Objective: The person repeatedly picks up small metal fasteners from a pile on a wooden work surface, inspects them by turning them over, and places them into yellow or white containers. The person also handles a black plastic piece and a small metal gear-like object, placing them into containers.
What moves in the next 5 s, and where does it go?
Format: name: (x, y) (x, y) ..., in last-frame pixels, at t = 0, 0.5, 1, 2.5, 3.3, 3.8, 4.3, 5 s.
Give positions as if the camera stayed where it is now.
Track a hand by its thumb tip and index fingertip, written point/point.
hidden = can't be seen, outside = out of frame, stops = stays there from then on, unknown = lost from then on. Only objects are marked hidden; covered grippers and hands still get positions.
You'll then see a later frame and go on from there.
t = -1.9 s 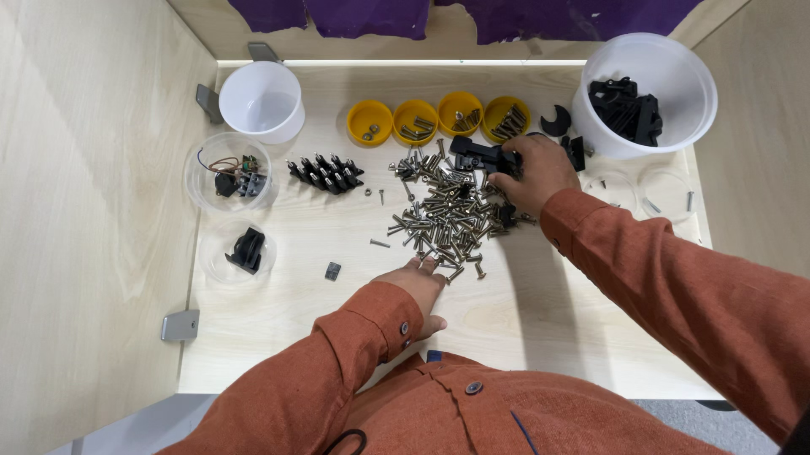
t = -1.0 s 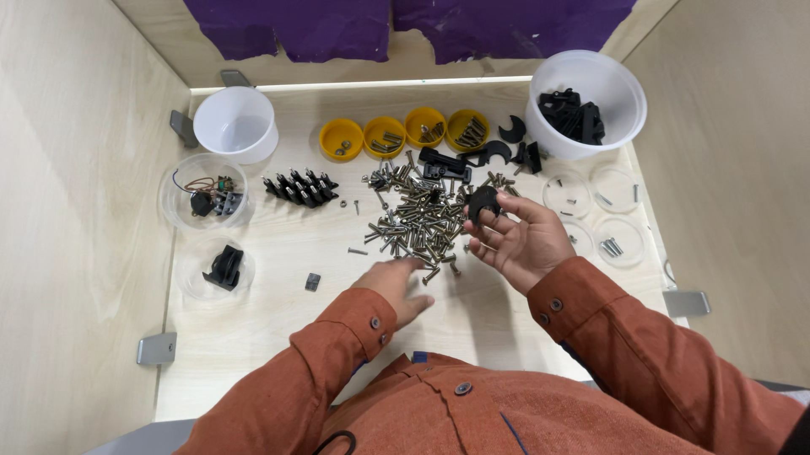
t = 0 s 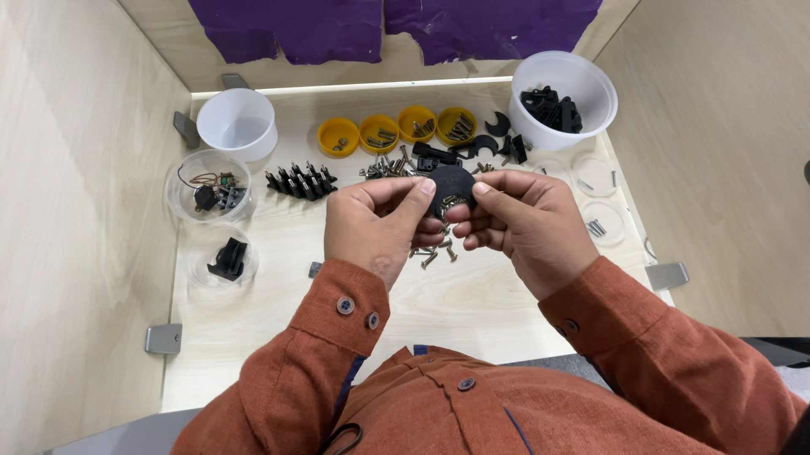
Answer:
black crescent-shaped plastic piece: (451, 185) (448, 185) (444, 182) (444, 178) (442, 204) (440, 212) (438, 217) (438, 225)
left hand: (427, 189)/(432, 181) (423, 196)/(430, 189) (414, 199)/(426, 184) (417, 189)/(420, 179) (423, 216)/(425, 198) (418, 226)/(417, 216) (408, 212)/(415, 210) (418, 227)/(419, 214)
right hand: (481, 187)/(466, 189) (481, 194)/(467, 192) (474, 196)/(462, 190) (470, 196)/(465, 191) (473, 215)/(465, 201) (466, 227)/(467, 212) (472, 215)/(464, 204) (465, 219)/(474, 195)

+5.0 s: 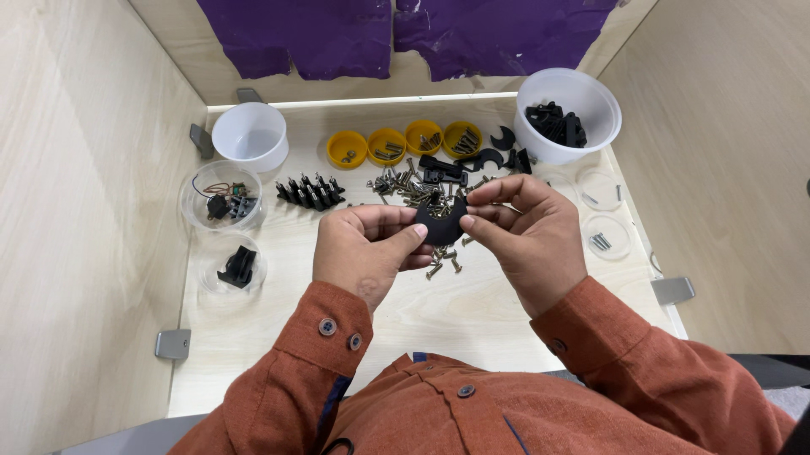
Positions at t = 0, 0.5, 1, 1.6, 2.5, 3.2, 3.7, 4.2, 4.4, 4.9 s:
black crescent-shaped plastic piece: (440, 227) (421, 224) (396, 236) (499, 157) (574, 108) hidden hidden hidden hidden hidden
small black plastic clip with cylindrical barrel: hidden hidden hidden (467, 209) (467, 209) (467, 209) (467, 209) (463, 201) (461, 197) (450, 178)
left hand: (420, 229)/(421, 216) (397, 226)/(402, 220) (371, 240)/(373, 234) (400, 212)/(400, 210) (395, 214)/(400, 217) (401, 259)/(399, 264) (432, 264)/(428, 260) (426, 241)/(424, 242) (412, 228)/(409, 230) (420, 209)/(419, 209)
right hand: (467, 221)/(476, 199) (451, 224)/(448, 208) (419, 234)/(411, 220) (520, 161)/(519, 153) (569, 128)/(569, 123) (483, 260)/(482, 247) (477, 250)/(477, 248) (465, 218)/(467, 209) (458, 216)/(466, 205) (455, 199)/(459, 192)

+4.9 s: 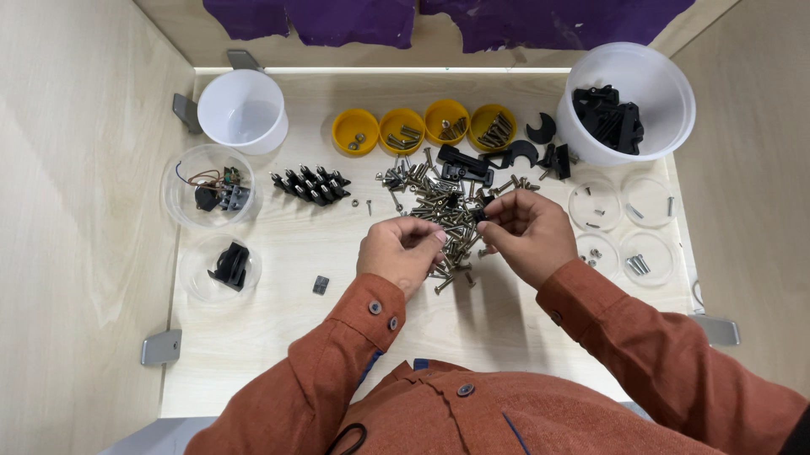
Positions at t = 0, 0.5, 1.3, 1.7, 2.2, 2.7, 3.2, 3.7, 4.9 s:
small black plastic clip with cylindrical barrel: (478, 215) (480, 227) (499, 262) (517, 198) (600, 127) hidden hidden hidden hidden
left hand: (443, 237)/(442, 235) (463, 211)/(464, 188) (472, 246)/(471, 206) (452, 248)/(448, 219) (406, 271)/(403, 266) (407, 283)/(399, 268) (436, 310)/(432, 284) (436, 307)/(435, 257) (411, 314)/(418, 262)
right hand: (482, 226)/(487, 217) (488, 227)/(485, 204) (519, 236)/(514, 213) (532, 189)/(525, 169) (599, 131)/(603, 123) (554, 204)/(555, 193) (482, 300)/(477, 277) (476, 295)/(454, 249) (454, 256)/(457, 250)

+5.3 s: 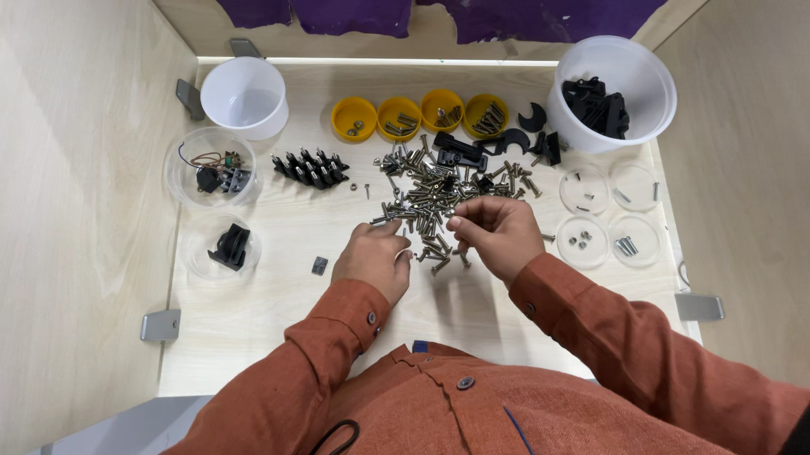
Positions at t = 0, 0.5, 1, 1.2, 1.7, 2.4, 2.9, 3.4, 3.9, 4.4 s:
short metal screw: (452, 216) (453, 214) (433, 181) (451, 143) (442, 103) hidden hidden hidden hidden hidden
left hand: (410, 253)/(411, 243) (454, 225)/(453, 207) (433, 187)/(429, 175) (423, 182)/(417, 170) (411, 206)/(406, 204) (422, 250)/(414, 245) (417, 293)/(413, 263) (413, 302)/(412, 264) (432, 281)/(405, 251) (466, 223)/(469, 214)
right hand: (453, 223)/(451, 219) (458, 224)/(455, 214) (443, 188)/(439, 177) (458, 149)/(458, 143) (451, 107)/(452, 99) (484, 220)/(485, 217) (497, 252)/(497, 245) (486, 240)/(485, 227) (486, 233)/(482, 230) (476, 227)/(472, 221)

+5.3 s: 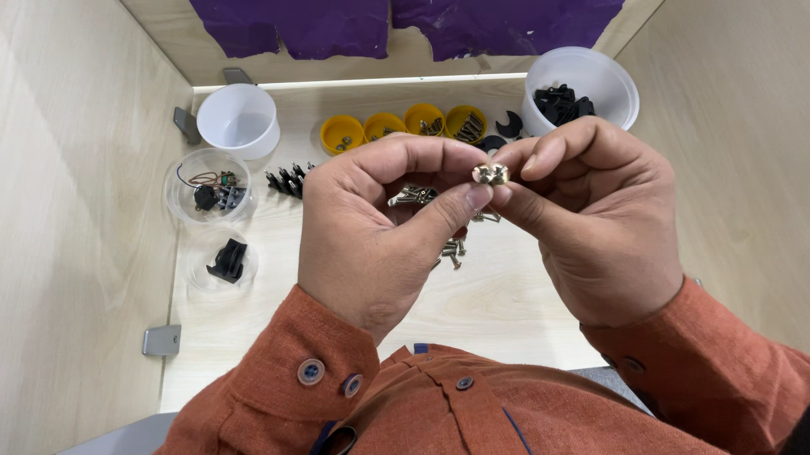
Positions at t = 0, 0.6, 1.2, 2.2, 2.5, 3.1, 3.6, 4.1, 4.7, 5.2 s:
brass-coloured cross-head screw: (499, 174) (500, 190) (495, 195) (490, 194) (489, 194) (492, 197) (464, 185) (438, 165) (421, 123) hidden
long brass-coloured cross-head screw: (482, 174) (484, 189) (474, 197) (469, 198) (470, 196) (472, 198) (431, 179) (392, 221) (394, 217) (395, 201)
left hand: (487, 192)/(483, 166) (483, 205)/(481, 181) (473, 210)/(475, 188) (465, 210)/(469, 190) (466, 209)/(474, 188) (466, 209)/(474, 191) (429, 192)/(435, 176) (390, 226)/(393, 218) (394, 220)/(393, 216) (395, 205)/(395, 200)
right hand: (506, 191)/(536, 179) (507, 205)/(538, 197) (502, 209)/(534, 195) (495, 210)/(522, 201) (496, 211)/(523, 202) (498, 210)/(525, 201) (472, 202)/(493, 192) (440, 174)/(450, 164) (430, 128)/(435, 121) (431, 128)/(436, 117)

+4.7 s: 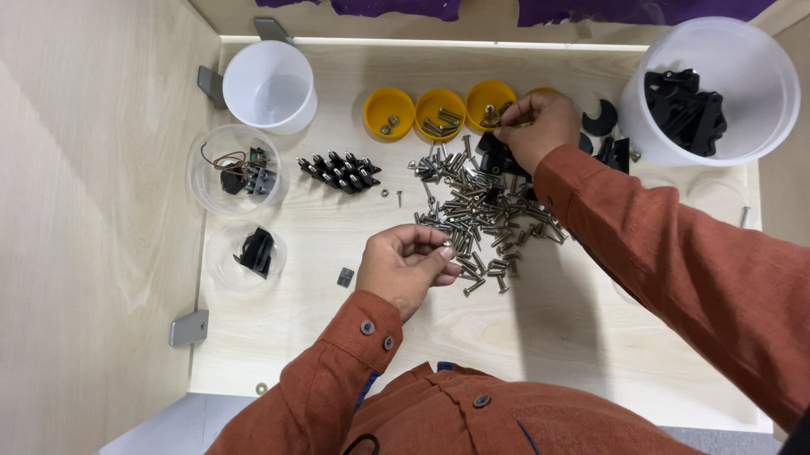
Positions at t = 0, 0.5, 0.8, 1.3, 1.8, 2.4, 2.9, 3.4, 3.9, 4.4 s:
long brass-coloured cross-head screw: (448, 245) (453, 230) (470, 233) (496, 238) (503, 260) (497, 258) (536, 175) (546, 127) hidden hidden
left hand: (448, 250)/(447, 242) (452, 236)/(452, 227) (471, 240)/(474, 228) (494, 249)/(500, 235) (504, 278)/(511, 254) (493, 265)/(499, 235) (488, 263)/(486, 233) (468, 241)/(464, 228) (466, 236)/(462, 225) (452, 255)/(452, 248)
right hand: (499, 130)/(506, 124) (501, 134)/(509, 123) (517, 168)/(525, 157) (520, 260)/(515, 240) (520, 273)/(514, 256) (521, 273)/(516, 254) (547, 188)/(546, 182) (556, 133)/(558, 129) (548, 131)/(552, 126) (555, 173)/(559, 161)

